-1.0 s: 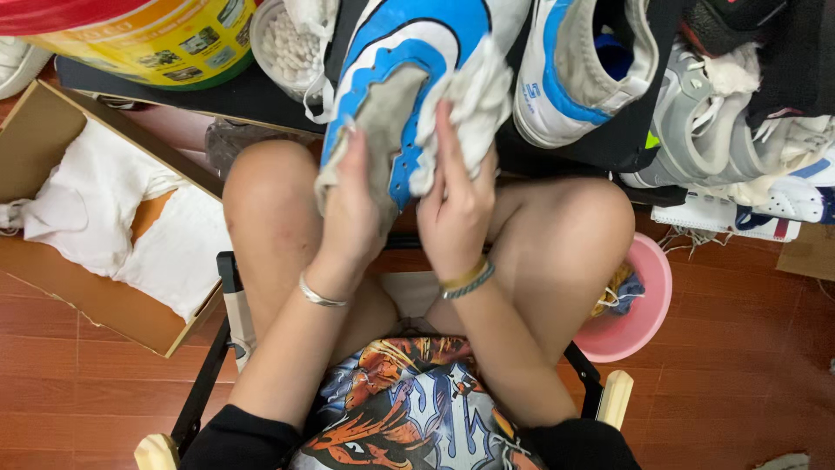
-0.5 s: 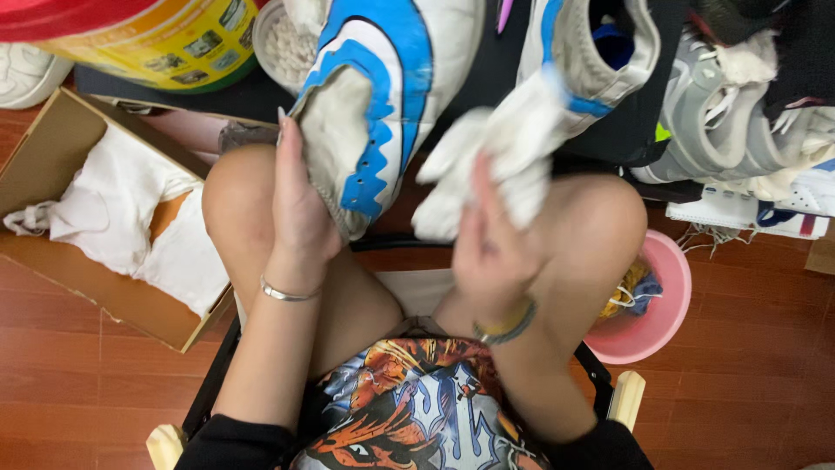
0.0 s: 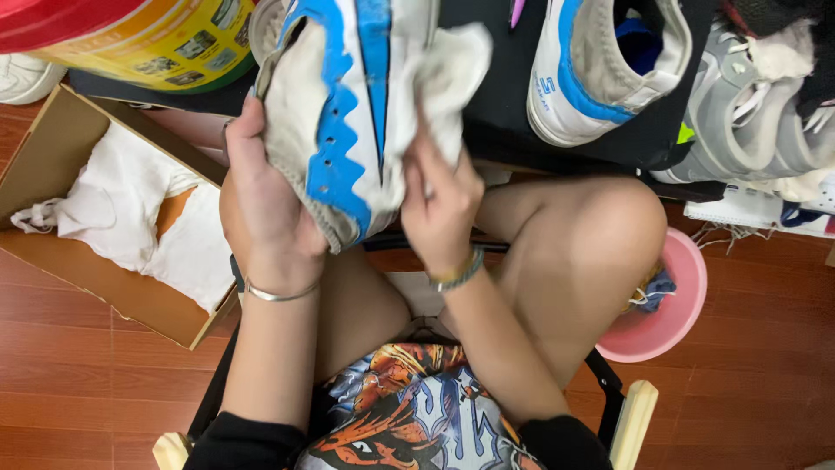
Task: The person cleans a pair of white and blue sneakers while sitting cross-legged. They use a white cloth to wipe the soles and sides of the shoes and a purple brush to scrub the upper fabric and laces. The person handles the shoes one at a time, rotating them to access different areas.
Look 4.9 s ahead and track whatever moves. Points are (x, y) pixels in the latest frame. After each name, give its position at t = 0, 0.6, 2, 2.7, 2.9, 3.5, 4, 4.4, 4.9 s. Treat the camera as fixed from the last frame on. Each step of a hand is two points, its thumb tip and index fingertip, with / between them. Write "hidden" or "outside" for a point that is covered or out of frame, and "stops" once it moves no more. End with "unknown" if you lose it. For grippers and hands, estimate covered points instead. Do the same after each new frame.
white and blue sneaker: (350, 104) (399, 93) (377, 135) (358, 195) (388, 226) (373, 93) (423, 111) (375, 102) (366, 104)
white wiping cloth: (444, 91) (525, 186) outside (744, 0) stops
purple brush: (517, 12) (517, 12) (517, 12) (517, 12) (517, 12) (517, 12) (517, 12) (517, 12) (495, 29)
left hand: (253, 100)/(315, 61) (409, 195)/(405, 157) (381, 220)/(395, 189) (345, 321)/(327, 256) (345, 319)/(343, 266) (338, 194)/(272, 82) (350, 136)/(356, 124) (311, 130)/(327, 125) (303, 130)/(317, 130)
right hand: (423, 150)/(420, 100) (507, 219)/(511, 180) (769, 29)/outside (616, 245)/(574, 174) (556, 305)/(490, 207) (407, 281)/(475, 132) (506, 171)/(560, 98) (511, 30)/outside outside

